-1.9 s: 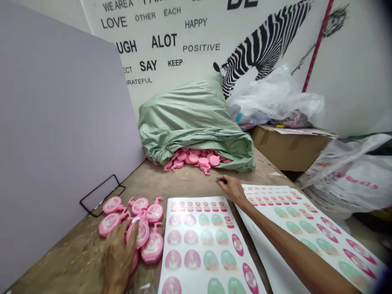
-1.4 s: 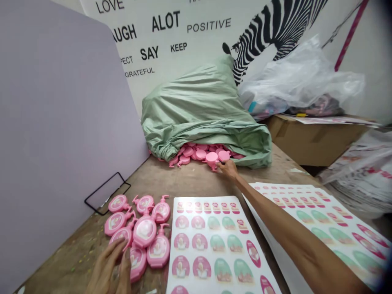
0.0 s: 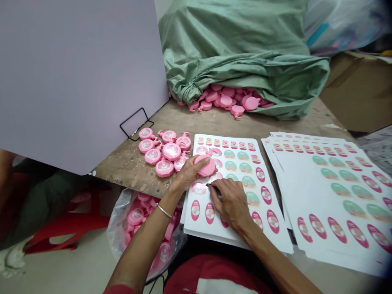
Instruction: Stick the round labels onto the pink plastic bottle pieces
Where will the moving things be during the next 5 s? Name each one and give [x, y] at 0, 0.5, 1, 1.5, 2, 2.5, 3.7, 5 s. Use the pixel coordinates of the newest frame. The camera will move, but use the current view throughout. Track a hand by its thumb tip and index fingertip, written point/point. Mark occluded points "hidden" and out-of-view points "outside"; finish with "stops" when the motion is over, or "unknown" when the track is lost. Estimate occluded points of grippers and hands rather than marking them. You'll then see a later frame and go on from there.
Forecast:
black tweezers: [214, 189] [217, 189] [214, 187] [212, 190] [244, 169] [242, 170] [238, 162] [240, 114]
pink plastic bottle piece: [205, 167] [207, 166] [205, 166] [206, 166] [211, 167] [216, 170] [214, 168] [163, 149]
round pink label: [200, 189] [200, 189] [200, 189] [199, 189] [216, 168] [215, 169] [212, 167] [162, 150]
left hand: [212, 159]/[211, 159] [212, 159]/[212, 159] [212, 158]/[212, 159] [212, 158]/[212, 159] [203, 151]/[212, 155] [205, 152]/[218, 156] [219, 161]/[216, 157] [185, 153]/[187, 145]
right hand: [213, 187]/[212, 190] [213, 186]/[213, 190] [211, 185]/[213, 189] [206, 189]/[210, 191] [229, 166]/[225, 162] [228, 166]/[223, 161] [227, 163]/[231, 154] [237, 116]/[241, 115]

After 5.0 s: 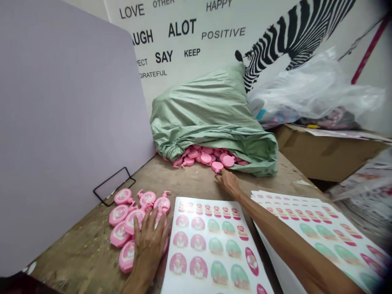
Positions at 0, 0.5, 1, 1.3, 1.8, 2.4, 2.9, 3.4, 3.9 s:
black tweezers: [219, 173] [226, 176] [209, 250] [215, 260] [217, 264] [217, 267] [216, 268] [230, 263] [221, 265]
pink plastic bottle piece: [136, 221] [120, 213] stops
pink plastic bottle piece: [217, 167] [220, 179] outside [171, 287] [181, 253] [181, 250] [180, 246] [182, 251] [190, 258]
round pink label: [198, 268] [198, 268] [198, 268] [198, 268] [198, 268] [198, 268] [196, 266] [200, 260] [191, 260]
bunch of labelled pink bottle pieces: [134, 229] [126, 219] [133, 217] stops
left hand: [162, 225]/[165, 213] [168, 220]/[167, 202] [194, 281]/[196, 275] [174, 271]/[177, 248] [186, 242]/[183, 230] [189, 243]/[186, 232] [185, 238]/[184, 230] [176, 231]/[185, 226] [176, 236]/[185, 224]
right hand: [217, 175]/[220, 174] [220, 183]/[222, 187] [203, 258]/[217, 269] [214, 256]/[216, 261] [215, 261]/[216, 266] [215, 263]/[217, 270] [208, 265]/[214, 269] [214, 259]/[209, 251] [203, 263]/[198, 253]

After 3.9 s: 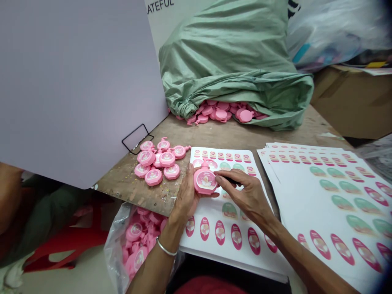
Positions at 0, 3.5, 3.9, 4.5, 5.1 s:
green woven sack: [233, 61] [230, 76] [231, 71] [233, 60] [237, 55]
stack of sticker sheets: [228, 207] [228, 207] [228, 207] [228, 207] [224, 187]
heap of plain pink bottle pieces: [220, 112] [207, 123] [211, 126] [220, 132] [220, 128]
left hand: [194, 165]/[201, 161] [197, 97]/[195, 95] unknown

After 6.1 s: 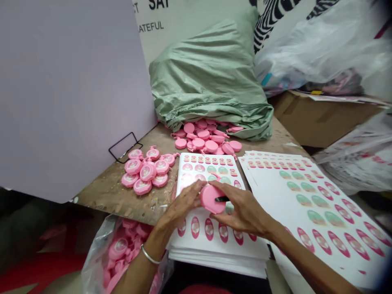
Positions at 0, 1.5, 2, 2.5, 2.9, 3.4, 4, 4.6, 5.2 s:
black tweezers: [222, 198] [198, 189] [199, 190] [220, 174] [220, 184] [219, 187] [214, 184] [205, 178] hidden
pink plastic bottle piece: [213, 198] [189, 180] [190, 178] [193, 179] [200, 193] [200, 194] [199, 192] [198, 192] [164, 180]
round pink label: [185, 189] [185, 189] [187, 194] [202, 176] [202, 190] [201, 191] [200, 190] [197, 191] [182, 189]
left hand: [199, 181]/[207, 181] [187, 169]/[187, 166] [193, 169]/[191, 164] [184, 159]/[197, 164] [190, 170]/[211, 180] [190, 172]/[212, 182] [190, 170]/[209, 180] [191, 174]/[197, 175] [169, 173]/[164, 172]
right hand: [215, 210]/[210, 182] [197, 188]/[198, 190] [193, 191]/[197, 192] [211, 173]/[207, 171] [214, 185]/[208, 180] [211, 188]/[207, 183] [209, 186]/[208, 182] [187, 201]/[198, 168] [207, 152]/[211, 138]

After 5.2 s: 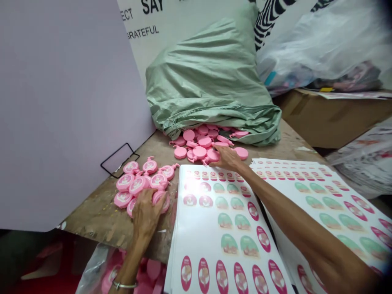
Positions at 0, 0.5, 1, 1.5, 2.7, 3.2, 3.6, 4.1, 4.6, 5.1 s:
black tweezers: hidden hidden [216, 196] [219, 200] [230, 212] [233, 211] [231, 213] [230, 212] [227, 197] [222, 187]
pink plastic bottle piece: [161, 201] [166, 215] [166, 215] [166, 215] [166, 215] [166, 215] [166, 215] [166, 215] [166, 215] hidden
pink plastic bottle piece: [214, 154] [202, 206] [194, 212] [194, 210] [204, 218] [205, 220] [205, 219] [205, 218] [205, 221] [153, 220]
round pink label: [182, 215] [166, 214] [166, 214] [166, 214] [166, 214] [166, 214] [166, 214] [166, 214] [166, 214] hidden
round pink label: [206, 201] [206, 201] [206, 201] [207, 201] [204, 215] [209, 214] [205, 215] [205, 215] [205, 215] [162, 216]
left hand: [166, 192]/[162, 191] [205, 194]/[208, 189] [200, 199]/[198, 196] [198, 197]/[197, 196] [185, 192]/[207, 193] [193, 194]/[208, 197] [189, 192]/[207, 194] [186, 191]/[207, 194] [216, 220]/[206, 201] [161, 208]/[159, 207]
right hand: [210, 162]/[214, 147] [204, 192]/[204, 196] [217, 195]/[217, 198] [211, 200]/[218, 201] [215, 213]/[211, 203] [216, 210]/[210, 206] [215, 213]/[211, 204] [215, 211]/[211, 205] [215, 205]/[225, 183] [222, 186]/[223, 186]

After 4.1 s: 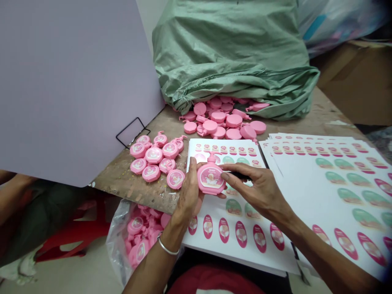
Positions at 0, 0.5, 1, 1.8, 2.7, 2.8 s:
black tweezers: [238, 175] [236, 163] [232, 159] [238, 160] stops
pink plastic bottle piece: [211, 179] [212, 180] [168, 179] hidden hidden hidden
round pink label: [212, 178] [212, 179] [168, 179] hidden hidden hidden
bunch of labelled pink bottle pieces: [153, 159] [153, 159] [153, 159] [147, 182] [150, 224] [150, 224]
labelled pink bottle piece: [143, 140] [143, 140] [143, 140] [143, 140] [143, 140] [151, 143]
left hand: [195, 157]/[215, 162] [223, 181]/[214, 167] [171, 172]/[169, 172] [120, 164]/[132, 164] [134, 142]/[138, 141] [149, 131]/[153, 134]
right hand: [222, 174]/[218, 169] [222, 170]/[235, 151] [232, 158]/[232, 158] [159, 201]/[155, 165] [175, 154]/[174, 132] [168, 155]/[169, 132]

